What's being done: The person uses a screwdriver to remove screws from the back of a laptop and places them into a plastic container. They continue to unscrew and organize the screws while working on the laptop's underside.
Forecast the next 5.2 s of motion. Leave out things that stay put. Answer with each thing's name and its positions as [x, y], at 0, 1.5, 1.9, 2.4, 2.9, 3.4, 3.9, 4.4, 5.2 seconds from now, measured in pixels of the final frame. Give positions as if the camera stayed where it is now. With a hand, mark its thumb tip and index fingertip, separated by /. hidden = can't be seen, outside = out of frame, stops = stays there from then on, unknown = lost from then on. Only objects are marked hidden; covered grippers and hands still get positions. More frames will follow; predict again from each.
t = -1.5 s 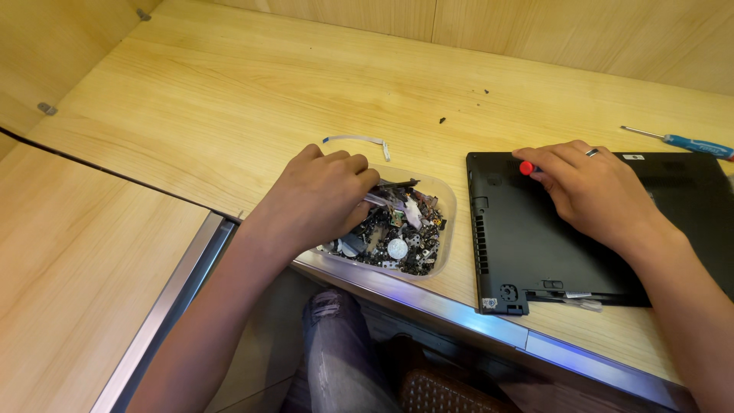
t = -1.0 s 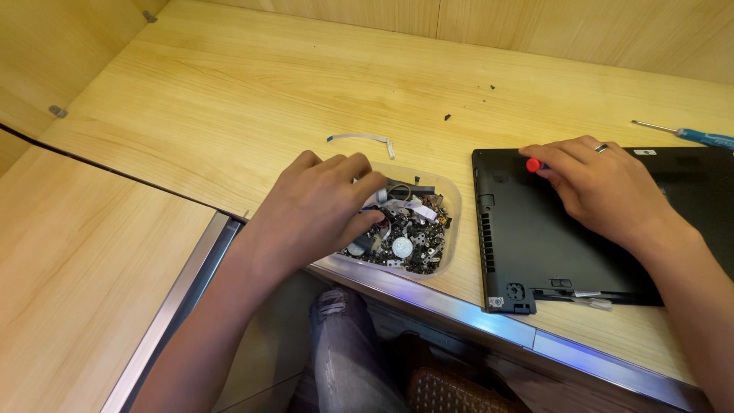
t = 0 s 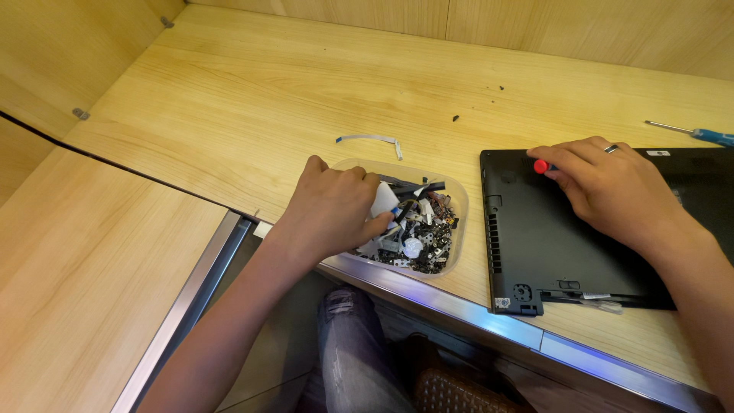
white foam pad: [382, 202] [426, 224] stops
left hand: [393, 213]/[360, 201] [362, 189]/[375, 166] [373, 243]/[386, 228] [364, 217]/[350, 217] [372, 219]/[369, 223] [384, 217]/[374, 217] [373, 209]/[378, 210] [372, 208]/[370, 212] [359, 219]/[363, 222]

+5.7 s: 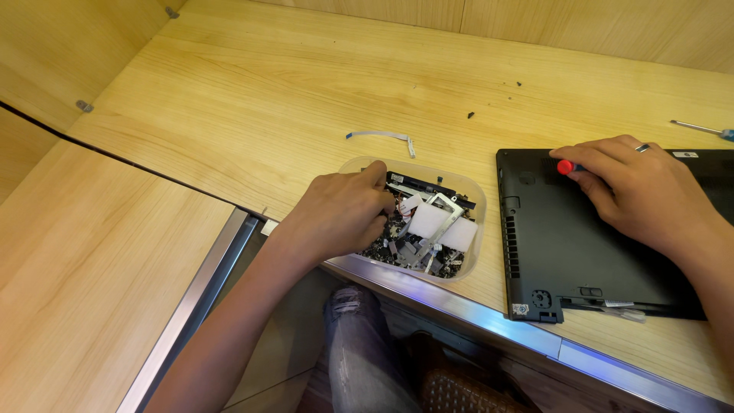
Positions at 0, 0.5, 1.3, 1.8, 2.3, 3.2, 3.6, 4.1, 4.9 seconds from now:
blue screwdriver with red cap: [573, 169] [574, 168] [575, 169] [663, 122] outside [516, 135] [520, 139] [450, 166] outside
black laptop: [641, 232] [641, 232] [641, 232] [641, 232] [620, 228] [645, 231] stops
left hand: [379, 214]/[382, 217] [388, 212]/[380, 217] [390, 218]/[382, 220] [410, 206]/[407, 199] [566, 297]/[562, 292] [557, 256]/[549, 265] [556, 258]/[551, 261] [559, 259]/[546, 262] [577, 253]/[563, 259]
right hand: [579, 172]/[559, 155] [579, 173]/[560, 155] [580, 173]/[560, 155] [662, 124]/[647, 99] outside [506, 153]/[511, 146] [500, 156]/[516, 151] [435, 182]/[448, 194] outside

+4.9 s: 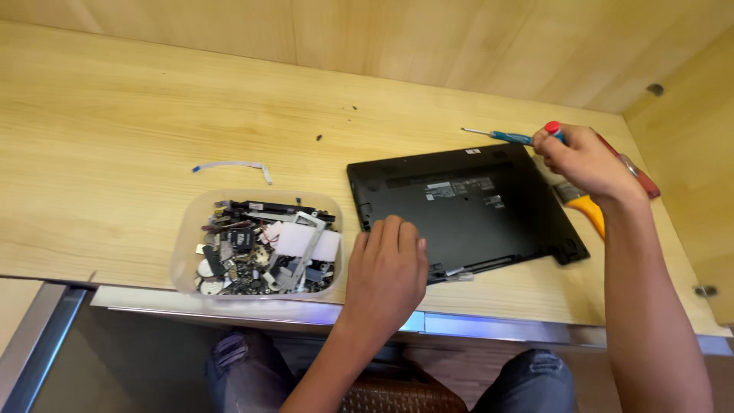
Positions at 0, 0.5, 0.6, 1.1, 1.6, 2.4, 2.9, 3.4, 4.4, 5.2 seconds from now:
blue screwdriver with red cap: [559, 137] [584, 165] [584, 162] [523, 156] [554, 194] [601, 290] [581, 271] [464, 208] [410, 218] [389, 218]
black laptop: [461, 211] [455, 213] [445, 220] [436, 231] stops
left hand: [420, 240]/[411, 248] [430, 245]/[427, 245] [418, 249]/[417, 237] [422, 228]/[413, 236] [429, 224]/[422, 231] [436, 243]/[435, 243] [430, 240]/[433, 245] [415, 243]/[415, 249] [273, 271]/[277, 284] [253, 266]/[252, 259]
right hand: [538, 138]/[542, 152] [572, 164]/[587, 180] [570, 161]/[583, 177] [509, 159]/[522, 170] [540, 199]/[543, 203] [582, 296]/[589, 305] [569, 278]/[564, 279] [461, 216]/[463, 218] [402, 228]/[398, 231] [388, 208]/[364, 184]

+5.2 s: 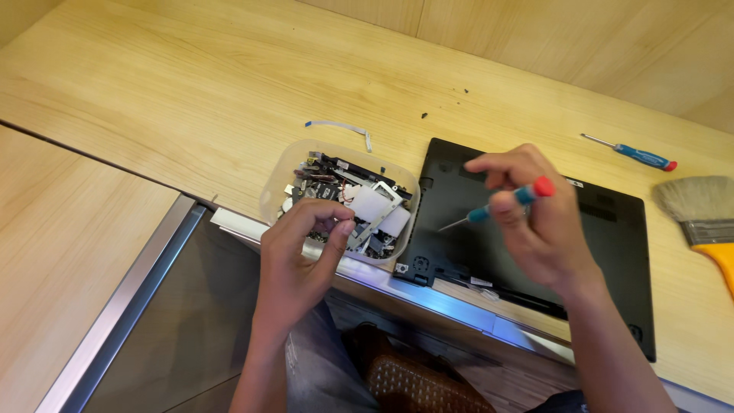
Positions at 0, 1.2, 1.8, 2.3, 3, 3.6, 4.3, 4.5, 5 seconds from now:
blue screwdriver with red cap: [491, 210] [674, 331] [684, 340] [676, 277] [614, 205] [591, 198] [603, 192] [605, 192] [612, 194]
tiny screw: [352, 218] [571, 263] [570, 263] [586, 238] [553, 223] hidden hidden hidden hidden
left hand: [349, 222]/[350, 216] [564, 261]/[569, 267] [565, 260]/[569, 260] [553, 246]/[557, 241] [527, 244]/[522, 223] [532, 230]/[543, 204] [602, 185]/[634, 180] [606, 183]/[627, 181] [619, 183]/[640, 185]
right hand: [495, 199]/[471, 169] [676, 335]/[678, 323] [669, 337]/[688, 334] [669, 271]/[678, 271] [591, 199]/[603, 207] [567, 200]/[588, 199] [575, 189]/[609, 197] [588, 203]/[579, 195] [596, 196]/[591, 201]

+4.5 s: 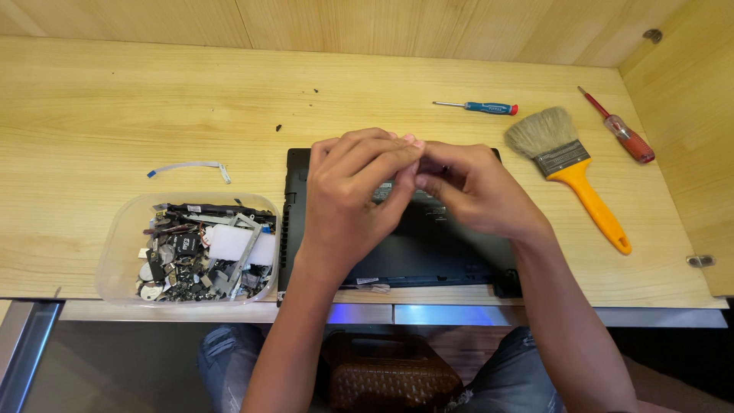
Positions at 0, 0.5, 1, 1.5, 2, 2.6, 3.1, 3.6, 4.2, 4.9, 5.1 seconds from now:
blue screwdriver with red cap: [417, 168] [424, 167] [434, 154] [467, 153] [457, 165] [442, 152] [429, 158] [429, 166] [460, 158] [432, 170] [437, 165]
left hand: [410, 160]/[419, 155] [419, 158]/[431, 156] [418, 174]/[437, 131] [404, 209]/[403, 176] [412, 218]/[411, 212] [405, 217]/[400, 204] stops
right hand: [415, 179]/[404, 175] [420, 170]/[416, 177] [416, 169]/[428, 157] [464, 140]/[476, 126] [444, 162]/[455, 157] [426, 153]/[437, 141] [412, 163]/[422, 149] [409, 168]/[423, 155] [452, 140]/[468, 142] [410, 172]/[438, 162] [416, 166]/[444, 158]

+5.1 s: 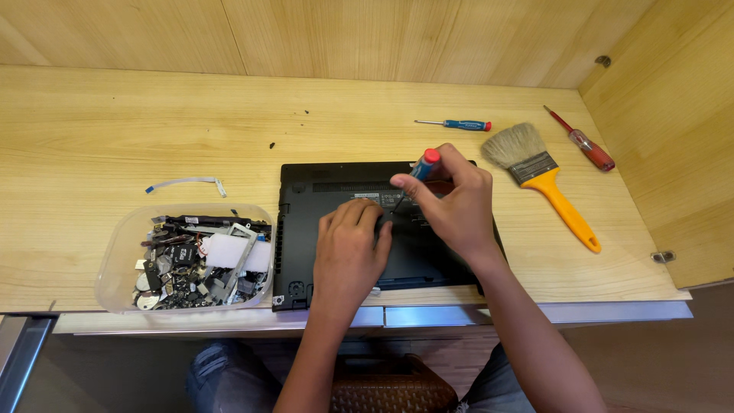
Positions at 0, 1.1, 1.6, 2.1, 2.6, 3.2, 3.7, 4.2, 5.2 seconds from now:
blue screwdriver with red cap: [416, 176] [431, 178] [429, 185] [441, 181] [457, 182] [445, 193] [451, 191] [405, 225] [279, 315]
clear plastic container of small parts: [188, 259] [188, 259] [188, 259] [188, 259] [188, 259] [188, 259] [194, 262] [171, 289] [178, 287]
white foam pad: [239, 252] [239, 252] [239, 252] [239, 252] [239, 252] [239, 252] [239, 252] [224, 296] [231, 307]
silver metal bracket frame: [234, 259] [234, 259] [234, 259] [234, 259] [234, 259] [234, 259] [234, 259] [223, 284] [222, 295]
long black plastic strip: [216, 223] [216, 223] [216, 223] [216, 223] [216, 223] [216, 223] [209, 229] [204, 247] [191, 287]
left hand: [388, 226]/[382, 214] [387, 226]/[381, 215] [387, 226]/[381, 215] [388, 226]/[382, 215] [381, 215]/[385, 205] [145, 245]/[138, 255] [199, 267]/[193, 240] [158, 301]/[177, 282] [161, 299]/[157, 263]
right hand: [397, 177]/[423, 169] [427, 157]/[444, 166] [416, 170]/[440, 174] [440, 160]/[458, 171] [458, 160]/[476, 170] [434, 175]/[464, 188] [451, 176]/[469, 174] unknown

